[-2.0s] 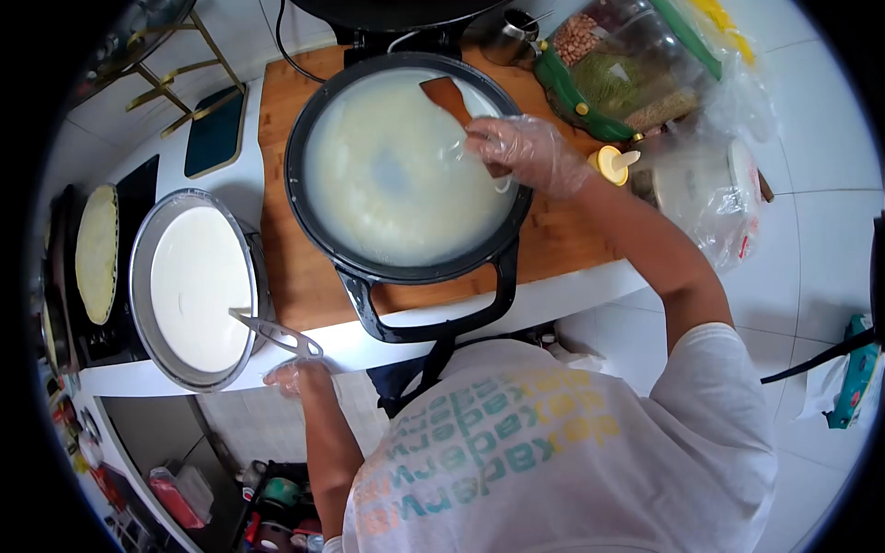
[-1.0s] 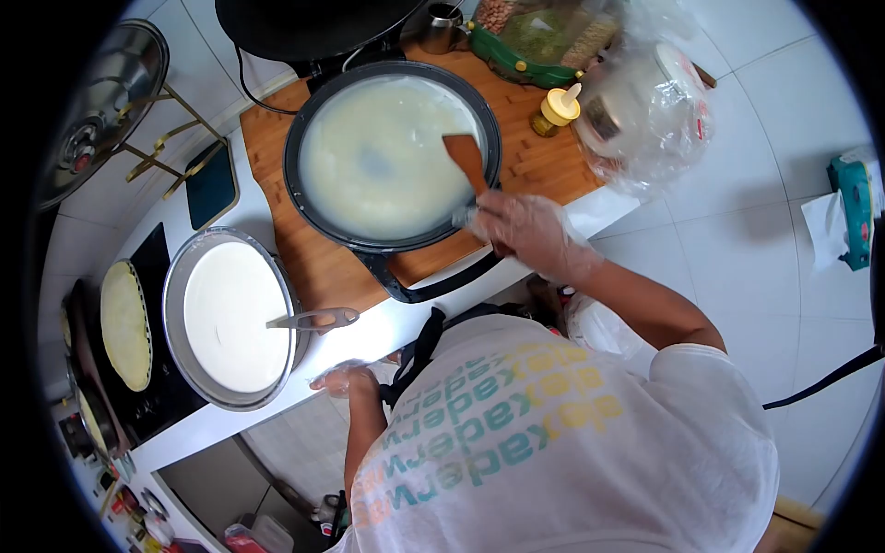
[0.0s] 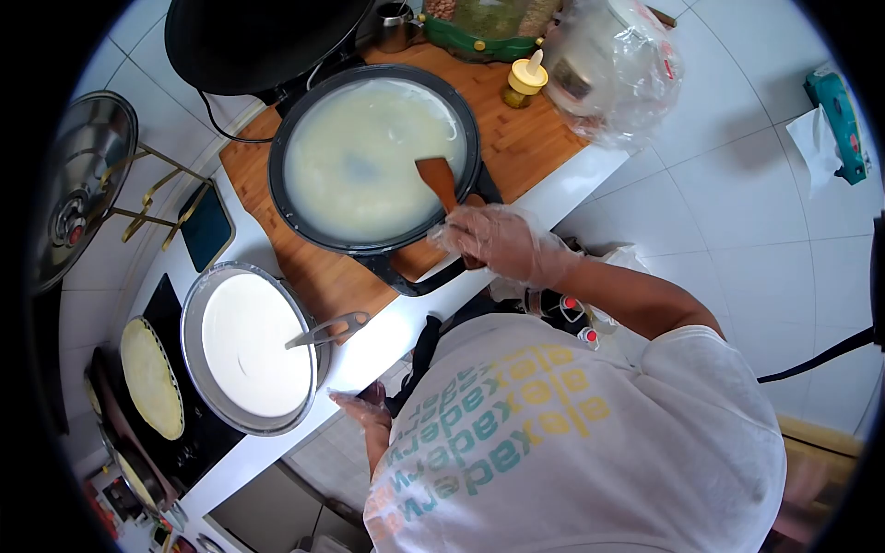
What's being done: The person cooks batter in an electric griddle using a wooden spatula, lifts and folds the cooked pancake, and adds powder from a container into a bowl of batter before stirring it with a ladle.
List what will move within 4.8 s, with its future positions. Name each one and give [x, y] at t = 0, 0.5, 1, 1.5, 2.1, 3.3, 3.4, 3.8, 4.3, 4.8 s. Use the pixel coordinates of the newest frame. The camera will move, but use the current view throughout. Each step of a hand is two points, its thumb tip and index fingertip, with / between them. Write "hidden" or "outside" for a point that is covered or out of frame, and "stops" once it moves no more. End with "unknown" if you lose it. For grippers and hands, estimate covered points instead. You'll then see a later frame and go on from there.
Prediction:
wooden spatula: [448, 198] [470, 185] [455, 116] [387, 153] [404, 150] [410, 105] [410, 110] [456, 104] [495, 98] [529, 129]
black electric griddle lid: [265, 39] [265, 39] [265, 39] [265, 39] [265, 39] [265, 39] [265, 39] [265, 39] [265, 39] [264, 2]
left hand: [329, 394]/[351, 374] [361, 402]/[371, 401] [372, 371]/[371, 370] [389, 377]/[382, 374] [388, 365]/[382, 363] [381, 368]/[377, 367] [378, 368]/[376, 369] [368, 367]/[365, 367] unknown
right hand: [465, 249]/[453, 235] [497, 233]/[486, 218] [526, 95]/[512, 108] [435, 131]/[425, 129] [460, 113]/[455, 115] [466, 109]/[456, 95] [459, 113]/[446, 100] [499, 123]/[478, 106] [548, 128]/[532, 113] [581, 159]/[568, 141]

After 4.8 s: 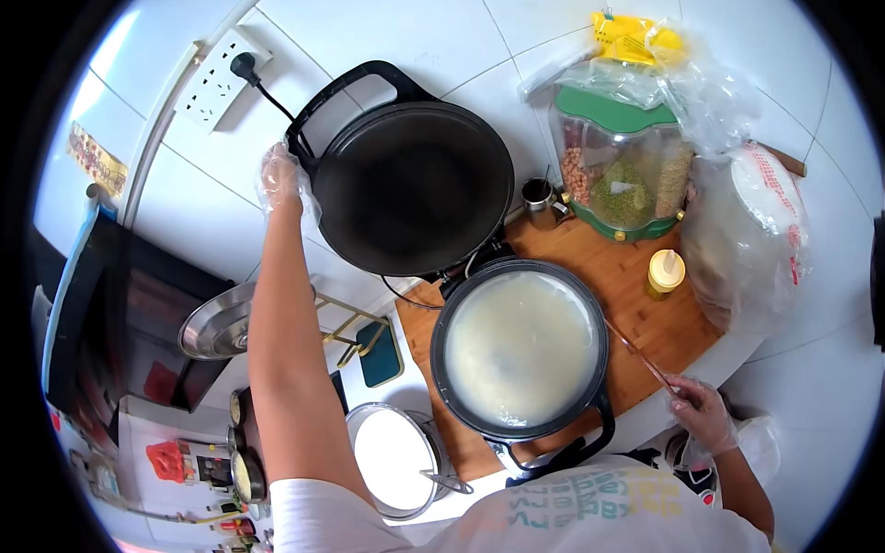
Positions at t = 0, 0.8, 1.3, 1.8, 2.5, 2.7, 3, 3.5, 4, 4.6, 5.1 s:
wooden spatula: [643, 359] [663, 342] [645, 302] [648, 274] [644, 295] [648, 300] [669, 303] stops
black electric griddle lid: [411, 187] [458, 269] [524, 350] [516, 350] [519, 348] [519, 348] [521, 349] [519, 346] [511, 341] stops
left hand: [278, 142]/[280, 148] [343, 361]/[320, 312] [517, 485]/[516, 473] [537, 479]/[541, 466] [545, 479]/[547, 462] [544, 479]/[547, 462] [547, 479]/[551, 460] [547, 477]/[549, 459] [537, 475]/[538, 462] outside/[497, 548] outside
right hand: [675, 404]/[671, 381] [686, 385]/[690, 361] [670, 330]/[668, 310] [668, 287]/[662, 275] [668, 317]/[663, 303] [683, 315]/[679, 302] [703, 318]/[702, 295] [620, 325]/[613, 301] [604, 308]/[597, 305] unknown

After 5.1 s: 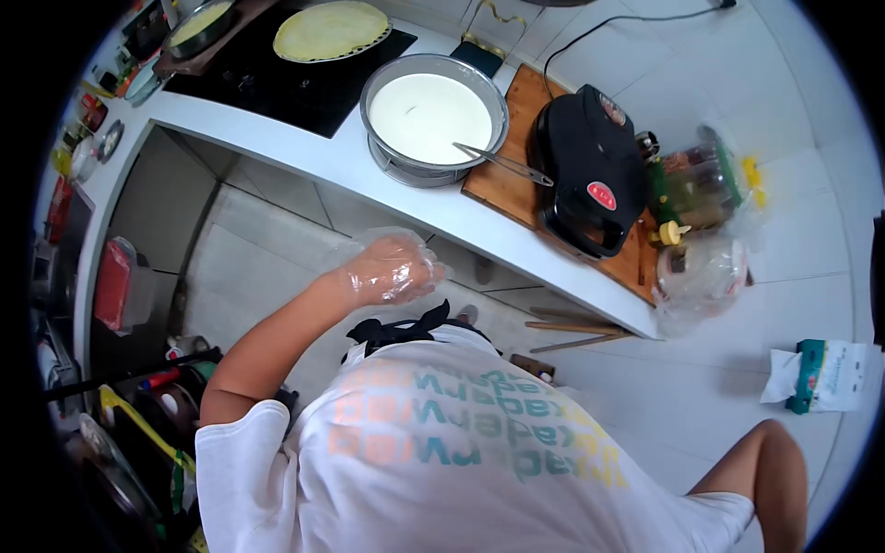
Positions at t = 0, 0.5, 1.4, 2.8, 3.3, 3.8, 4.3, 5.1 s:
large round yellow pancake: [332, 30] [332, 30] [332, 30] [327, 9] [326, 16] [322, 20] [327, 31] [331, 30]
left hand: [427, 287]/[428, 275] [360, 200]/[362, 188] [269, 35]/[264, 32] outside/[298, 2] [286, 16]/[286, 21] [284, 19]/[281, 21] [283, 31]/[286, 30] [200, 68]/[192, 74]

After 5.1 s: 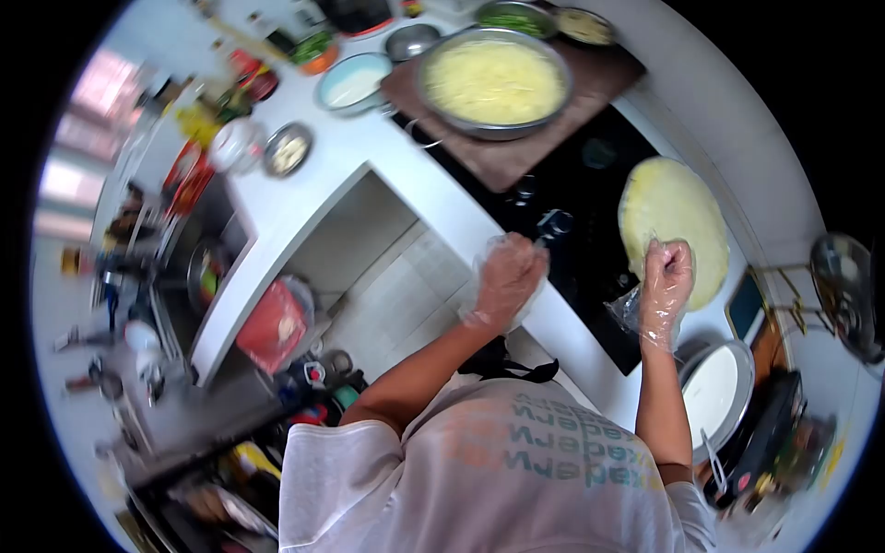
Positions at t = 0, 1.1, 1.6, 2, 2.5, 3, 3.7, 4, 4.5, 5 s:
cleaver with striped blade: hidden hidden hidden hidden [74, 212] [362, 154] [751, 365] [742, 313] [683, 228] [676, 215]
left hand: [539, 258]/[525, 264] [142, 248]/[151, 252] [115, 229]/[114, 235] [110, 224]/[108, 233] [77, 201]/[72, 202] [376, 295]/[371, 318] [652, 447]/[660, 469] [643, 214]/[639, 204] [631, 197]/[627, 203] [629, 203]/[626, 207]
right hand: [653, 245]/[661, 263] [227, 186]/[235, 196] [217, 176]/[219, 178] [209, 176]/[211, 176] [197, 181]/[203, 182] [419, 278]/[432, 262] [745, 400]/[743, 389] [752, 352]/[756, 348] [699, 255]/[707, 254] [693, 240]/[697, 243]

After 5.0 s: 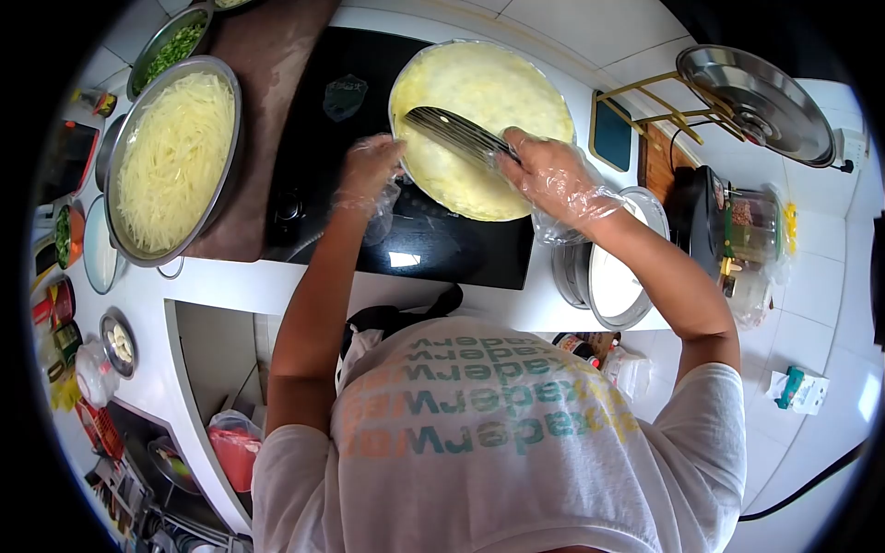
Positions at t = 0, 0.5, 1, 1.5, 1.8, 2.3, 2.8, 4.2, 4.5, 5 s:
cleaver with striped blade: [467, 137] [472, 139] [539, 188] [576, 222] [592, 243] [504, 277] [481, 259] stops
left hand: [405, 143]/[406, 145] [405, 143]/[407, 145] [403, 139]/[403, 142] [401, 134]/[403, 138] [397, 131]/[393, 129] [409, 194]/[405, 186] [453, 213]/[460, 197] [483, 151]/[477, 136] [506, 140]/[497, 134] [502, 132]/[492, 130]
right hand: [507, 158]/[515, 152] [509, 163]/[519, 154] [575, 214]/[584, 207] [608, 248]/[614, 245] [623, 268]/[630, 257] [533, 319]/[514, 298] [514, 292]/[487, 279] [528, 155]/[530, 149] [526, 154]/[525, 146] [522, 153]/[521, 142]

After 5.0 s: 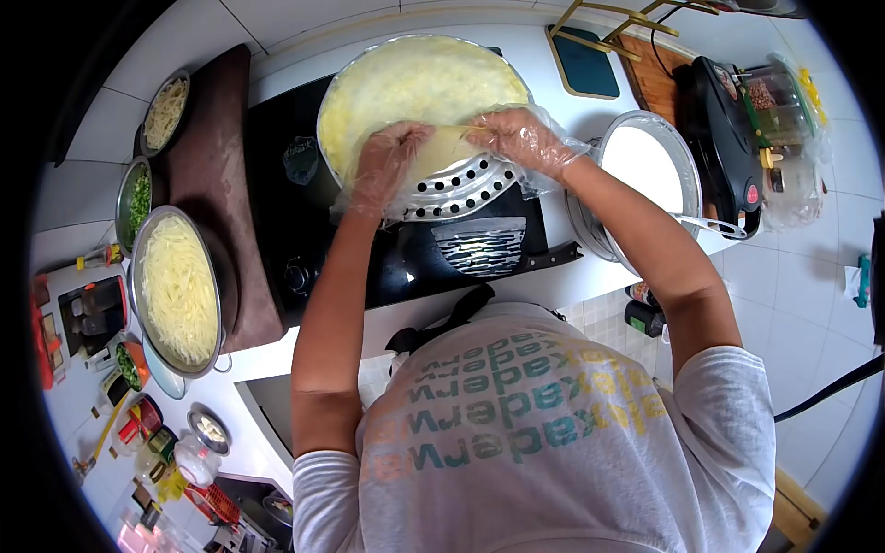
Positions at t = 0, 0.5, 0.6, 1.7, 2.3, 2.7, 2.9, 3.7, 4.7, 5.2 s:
yellow pancake slice: [440, 149] [445, 153] [432, 155] [288, 153] [185, 111] [143, 76] [486, 115] [664, 391] [697, 454] [721, 430]
left hand: [433, 133]/[429, 132] [450, 139]/[443, 137] [432, 130]/[424, 132] [222, 127]/[222, 123] [91, 128]/[91, 123] unknown
right hand: [468, 141]/[466, 128] [471, 146]/[470, 134] [474, 144]/[473, 133] [436, 178]/[413, 141] [438, 178]/[412, 142] [424, 141]/[414, 109] [599, 86]/[486, 115] [678, 408]/[674, 359] [705, 462]/[698, 441] [729, 429]/[722, 414]

